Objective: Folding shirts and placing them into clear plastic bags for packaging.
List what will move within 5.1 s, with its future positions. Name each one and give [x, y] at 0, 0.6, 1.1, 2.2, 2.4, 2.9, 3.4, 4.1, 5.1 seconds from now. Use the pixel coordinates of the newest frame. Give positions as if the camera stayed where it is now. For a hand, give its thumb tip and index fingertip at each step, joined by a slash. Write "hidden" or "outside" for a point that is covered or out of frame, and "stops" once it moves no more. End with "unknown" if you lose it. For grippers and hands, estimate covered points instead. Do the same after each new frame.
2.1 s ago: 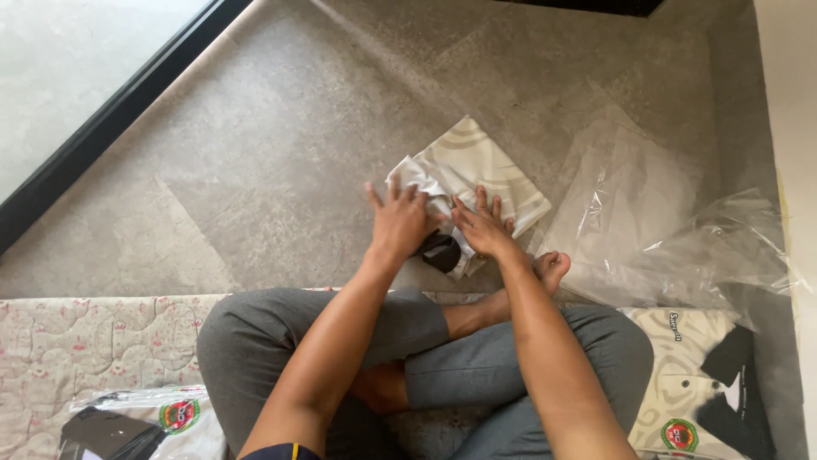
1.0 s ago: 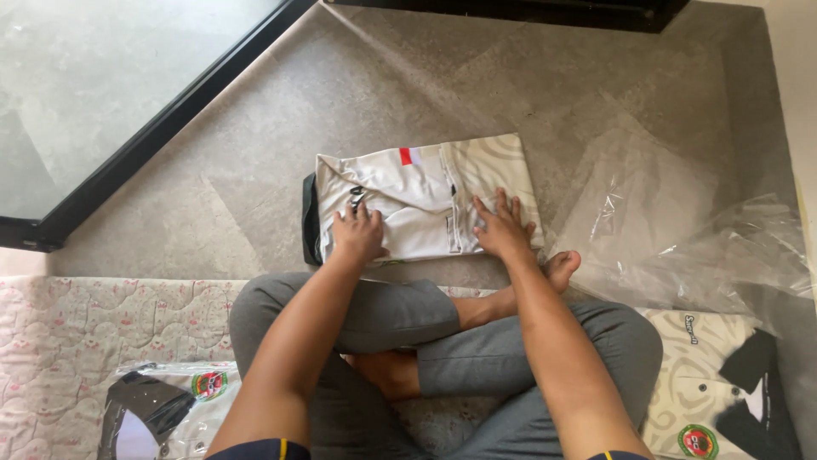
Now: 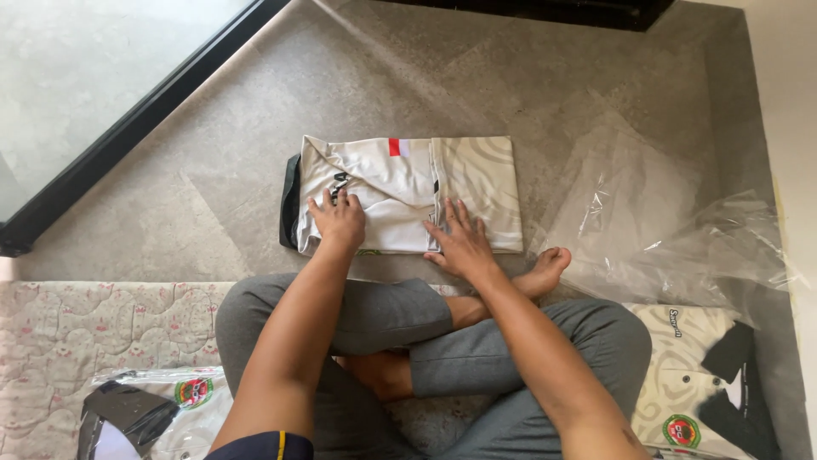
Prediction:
white patterned shirt with black collar and red flag patch: [403, 194] [408, 193] [398, 196] [381, 197] [362, 198] stops
left hand: [351, 213]/[348, 200] [407, 240]/[420, 203] [415, 229]/[417, 202] [362, 211]/[354, 192] [350, 212]/[344, 198] [358, 222]/[351, 211] [423, 210]/[419, 211] [411, 235]/[400, 225] [410, 236]/[398, 225]
right hand: [427, 255]/[425, 224] [434, 227]/[437, 215] [423, 199]/[433, 180] [544, 192]/[546, 184] [518, 195]/[528, 181] [451, 227]/[448, 211] [433, 210]/[435, 191] [520, 216]/[521, 199] [514, 218]/[534, 201]

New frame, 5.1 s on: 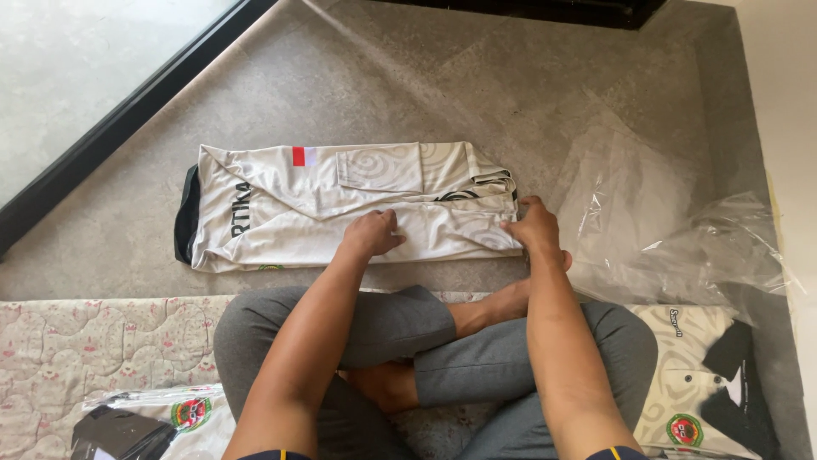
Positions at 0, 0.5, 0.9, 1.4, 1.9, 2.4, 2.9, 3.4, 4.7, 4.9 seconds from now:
white patterned shirt with black collar and red flag patch: [351, 204] [351, 205] [350, 205] [341, 210] [341, 209] [341, 208] [343, 211] [345, 211] [412, 192] [417, 187]
left hand: [401, 243]/[389, 231] [401, 243]/[388, 233] [400, 243]/[388, 232] [385, 213]/[372, 198] [361, 189]/[345, 181] [403, 175]/[393, 148] [403, 191]/[405, 173] [402, 204]/[400, 186] [280, 225]/[269, 212] [297, 230]/[278, 208]
right hand: [506, 222]/[525, 204] [513, 214]/[514, 193] [508, 213]/[509, 206] [475, 207]/[473, 196] [473, 186]/[490, 162] [436, 187]/[447, 161] [495, 179]/[497, 163] [465, 194]/[469, 178] [550, 205]/[551, 189] [550, 211]/[555, 192]

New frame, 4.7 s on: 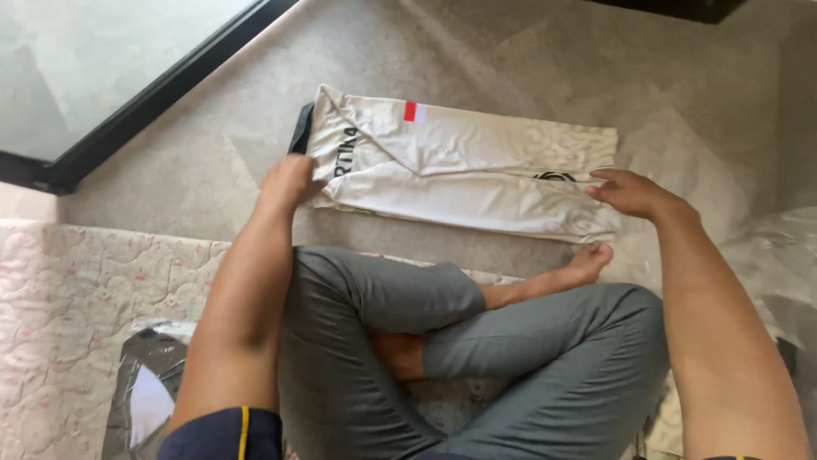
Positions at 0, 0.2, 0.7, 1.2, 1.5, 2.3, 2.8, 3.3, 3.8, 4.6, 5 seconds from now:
left hand: [323, 190]/[313, 177] [338, 197]/[321, 174] [346, 202]/[335, 183] [340, 201]/[333, 186] [336, 201]/[336, 189] [326, 195]/[332, 191] [329, 189]/[332, 181] [329, 177]/[328, 170] [294, 193]/[287, 190] [294, 204]/[290, 197] [281, 204]/[274, 205]
right hand: [593, 195]/[595, 179] [591, 201]/[598, 184] [565, 207]/[569, 183] [578, 207]/[582, 195] [584, 208]/[583, 199] [599, 202]/[600, 195] [599, 196]/[601, 191] [599, 196]/[598, 186] [603, 200]/[626, 179] [607, 243]/[619, 207] [606, 242]/[616, 218]

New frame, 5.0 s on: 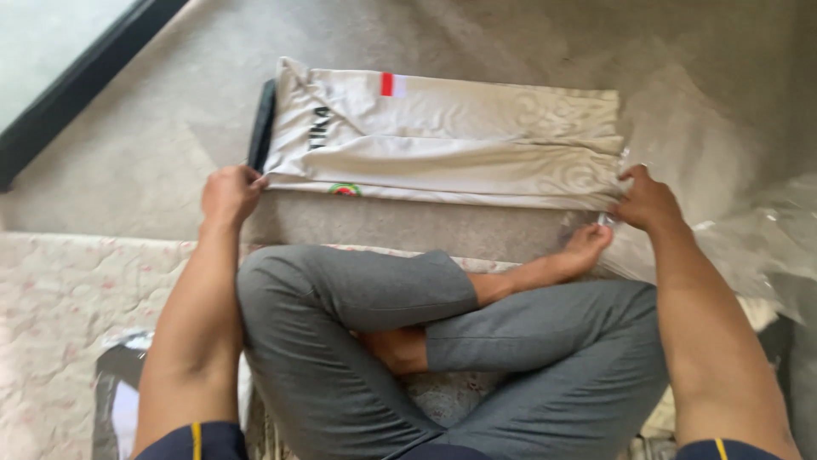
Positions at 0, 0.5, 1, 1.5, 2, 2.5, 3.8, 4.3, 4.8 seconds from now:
white patterned shirt with black collar and red flag patch: [440, 141] [442, 145] [443, 146] [444, 146] [435, 145] [441, 150] [411, 158] [405, 158] [399, 157]
left hand: [263, 183]/[257, 184] [262, 180]/[259, 184] [267, 186]/[256, 183] [267, 189]/[257, 178] [286, 182]/[284, 173] [284, 172]/[283, 173] [259, 198]/[254, 198] [319, 152]/[283, 142] [332, 148]/[285, 119]
right hand: [613, 211]/[624, 184] [609, 211]/[620, 204] [603, 209]/[617, 212] [608, 219]/[621, 219] [621, 206]/[619, 195] [621, 204]/[628, 206] [563, 197]/[564, 192] [571, 154]/[577, 143] [570, 144]/[584, 144]

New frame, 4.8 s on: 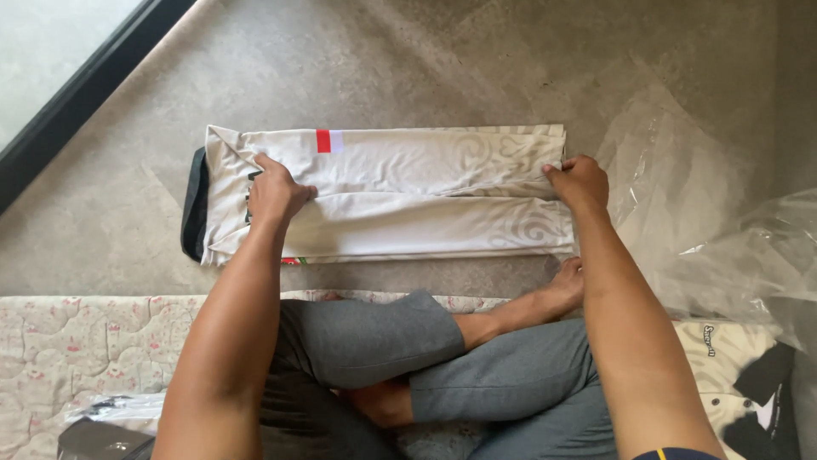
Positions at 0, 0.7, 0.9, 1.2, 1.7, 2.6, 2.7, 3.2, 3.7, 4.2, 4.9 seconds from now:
white patterned shirt with black collar and red flag patch: [380, 193] [379, 194] [380, 195] [382, 198] [387, 197] [390, 197] [391, 198] [391, 205] [392, 207] [393, 210] [394, 214]
left hand: [312, 188]/[263, 162] [302, 173]/[303, 169] [301, 165]/[300, 163] [298, 156]/[299, 157] [304, 179]/[304, 177] [289, 190]/[260, 173] [292, 187]/[259, 174] [257, 168]/[245, 156] [256, 183]/[238, 148] [262, 181]/[224, 149] [237, 161]/[233, 166]
right hand: [549, 172]/[564, 171] [556, 164]/[570, 152] [559, 157]/[571, 148] [567, 149]/[577, 141] [568, 165]/[580, 150] [562, 184]/[576, 168] [557, 185]/[574, 170] [552, 188]/[568, 176] [560, 185]/[578, 166] [559, 204]/[571, 190] [558, 205]/[567, 196]

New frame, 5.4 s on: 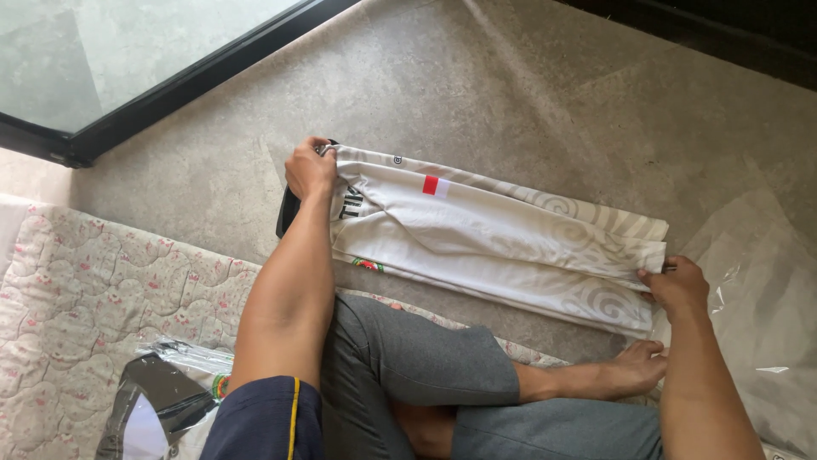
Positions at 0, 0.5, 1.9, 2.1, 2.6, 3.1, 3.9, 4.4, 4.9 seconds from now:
white patterned shirt with black collar and red flag patch: [472, 239] [475, 241] [475, 233] [473, 230] [477, 233] [474, 232] [476, 236] [482, 232] [487, 222]
left hand: [329, 152]/[326, 146] [318, 141]/[302, 133] [445, 219]/[452, 174] [453, 219]/[462, 185] [408, 172]/[402, 167] [368, 164]/[366, 160] [345, 165]/[345, 156] [482, 225]/[476, 173] [489, 252]/[502, 195]
right hand: [643, 276]/[657, 268] [647, 274]/[674, 260] [655, 237]/[679, 218] [664, 245]/[671, 231] [687, 234]/[690, 232] [663, 239]/[695, 222] [613, 239]/[638, 222] [594, 241]/[613, 213] [666, 272]/[680, 254]

